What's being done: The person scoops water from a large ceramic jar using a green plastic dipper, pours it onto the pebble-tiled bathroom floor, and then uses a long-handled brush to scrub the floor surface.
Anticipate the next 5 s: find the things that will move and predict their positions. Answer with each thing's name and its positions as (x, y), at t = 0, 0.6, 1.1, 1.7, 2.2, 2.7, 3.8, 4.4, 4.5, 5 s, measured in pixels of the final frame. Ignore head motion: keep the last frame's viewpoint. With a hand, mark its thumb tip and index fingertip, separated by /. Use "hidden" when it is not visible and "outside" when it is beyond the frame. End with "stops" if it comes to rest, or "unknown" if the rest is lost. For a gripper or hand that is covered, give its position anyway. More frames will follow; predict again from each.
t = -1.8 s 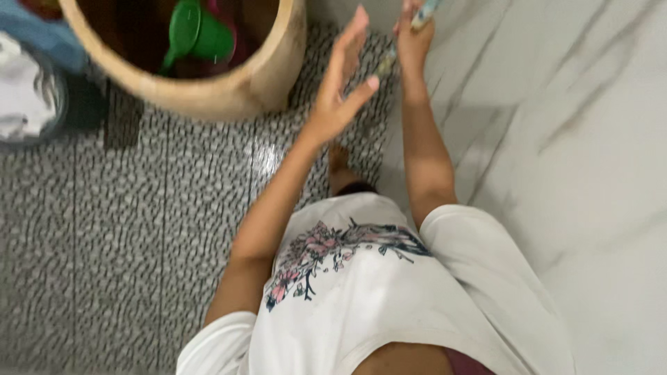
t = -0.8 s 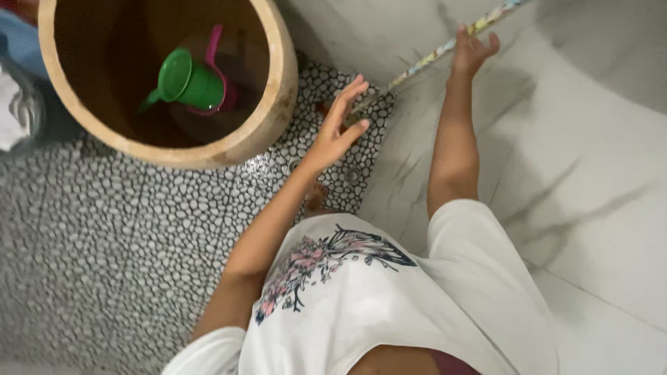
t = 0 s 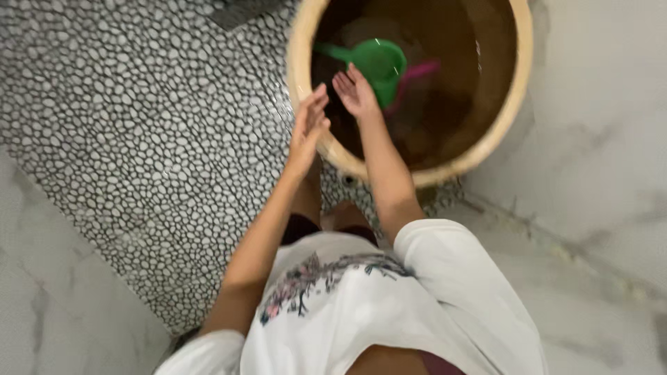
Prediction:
green plastic dipper: (375, 67) (375, 69) (359, 67) (248, 11) outside outside outside outside (440, 59) (390, 141)
left hand: (327, 125)/(321, 95) (277, 81)/(274, 53) (260, 118)/(253, 97) (115, 111)/(95, 89) outside outside outside (54, 74)/(53, 48) (75, 72)/(78, 47) (231, 120)/(236, 102)
right hand: (353, 66)/(346, 72) (347, 70)/(344, 79) (371, 89)/(372, 102) (285, 65)/(294, 71) (136, 7)/(140, 9) outside outside (340, 42)/(366, 31) (377, 86)/(403, 80) (377, 142)/(382, 145)

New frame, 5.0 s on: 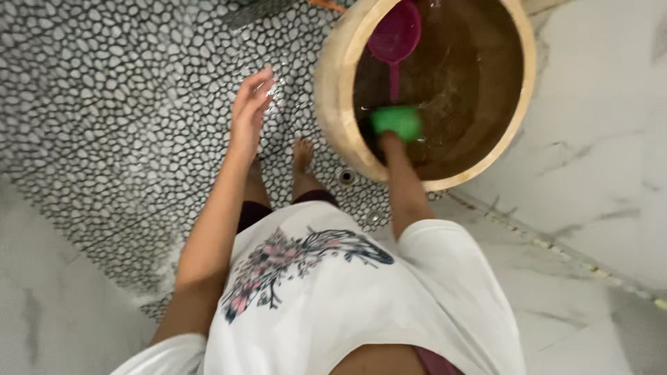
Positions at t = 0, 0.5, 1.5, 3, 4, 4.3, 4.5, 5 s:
green plastic dipper: (396, 123) (409, 59) outside outside outside outside outside outside
left hand: (261, 93)/(266, 72) (246, 88)/(244, 68) outside outside outside outside outside outside
right hand: (382, 124)/(386, 127) (409, 101)/(403, 111) outside outside outside outside outside (346, 1)/(340, 5)

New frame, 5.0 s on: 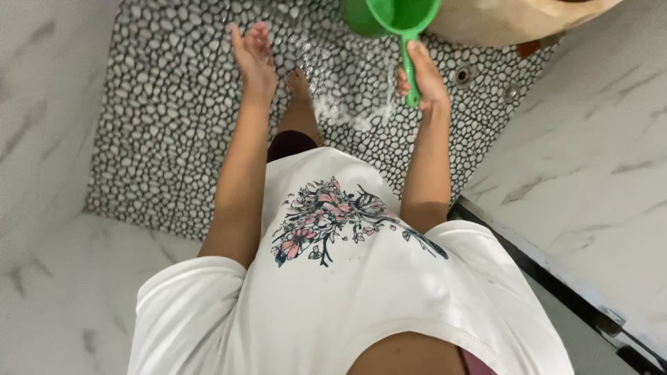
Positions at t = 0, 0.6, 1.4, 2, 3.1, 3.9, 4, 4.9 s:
green plastic dipper: (393, 15) (529, 28) (473, 3) outside outside outside outside (426, 31)
left hand: (232, 31)/(262, 29) (340, 33)/(358, 39) (372, 46)/(384, 40) (286, 114)/(293, 98) (211, 193)/(215, 175) (219, 148)/(225, 133) (250, 126)/(259, 112) (330, 97)/(338, 91)
right hand: (412, 43)/(402, 45) (491, 69)/(499, 62) (497, 41)/(490, 44) outside (178, 30)/(165, 10) outside outside (448, 57)/(444, 59)

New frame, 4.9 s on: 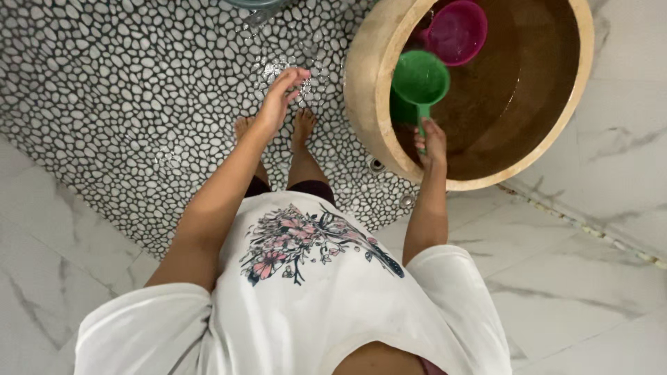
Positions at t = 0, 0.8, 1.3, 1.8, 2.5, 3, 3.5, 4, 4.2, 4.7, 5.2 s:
green plastic dipper: (419, 83) (311, 104) (238, 110) (268, 95) (308, 151) (395, 210) (471, 112) (426, 56) (460, 64) (348, 125) (263, 65)
left hand: (290, 75)/(303, 76) (209, 33)/(234, 35) (130, 34)/(159, 38) (110, 37)/(140, 41) (121, 40)/(148, 44) (175, 33)/(199, 38) (319, 29)/(330, 38) (348, 7)/(357, 17) (336, 2)/(344, 15) outside outside
right hand: (423, 119)/(420, 118) (292, 161)/(295, 151) (252, 108)/(248, 106) (275, 90)/(275, 83) (280, 131)/(298, 143) (328, 172)/(348, 184) (430, 131)/(432, 132) (413, 96)/(410, 95) (421, 111)/(416, 112) (282, 162)/(285, 160) (254, 96)/(243, 96)

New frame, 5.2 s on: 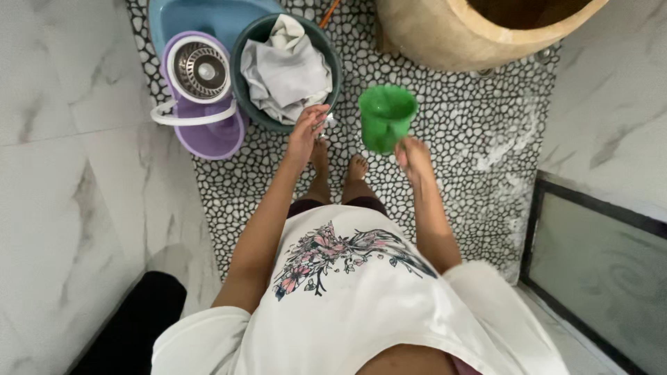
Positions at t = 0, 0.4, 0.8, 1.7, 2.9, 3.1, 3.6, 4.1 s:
green plastic dipper: (387, 117) (375, 68) (407, 120) (594, 89) outside outside (553, 175) (364, 359)
left hand: (311, 114)/(323, 108) (300, 126)/(311, 117) (323, 120)/(336, 114) (399, 65)/(407, 65) outside outside (529, 129)/(526, 139) (462, 283)/(456, 287)
right hand: (403, 137)/(399, 145) (377, 85)/(376, 87) (397, 136)/(400, 134) (522, 106)/(544, 99) outside outside (509, 194)/(509, 189) (345, 345)/(342, 340)

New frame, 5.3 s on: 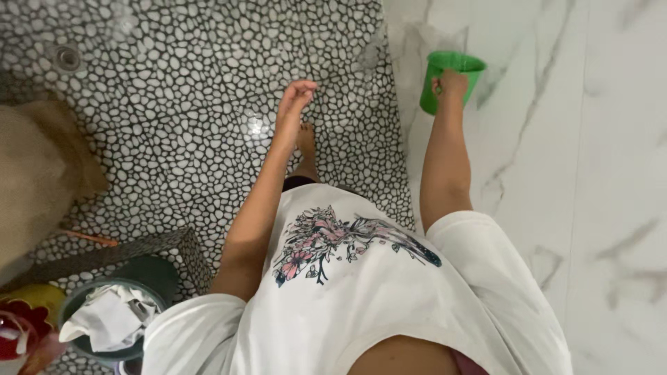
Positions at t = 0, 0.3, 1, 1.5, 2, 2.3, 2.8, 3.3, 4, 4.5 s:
green plastic dipper: (452, 79) (463, 16) outside outside outside outside outside outside outside outside
left hand: (307, 91)/(314, 88) (292, 68)/(297, 61) (274, 38)/(277, 30) (284, 0)/outside (264, 2)/outside (208, 44)/(204, 33) (56, 204)/(57, 192) outside outside outside
right hand: (445, 68)/(443, 69) (443, 10)/(441, 14) outside outside outside outside outside outside outside outside

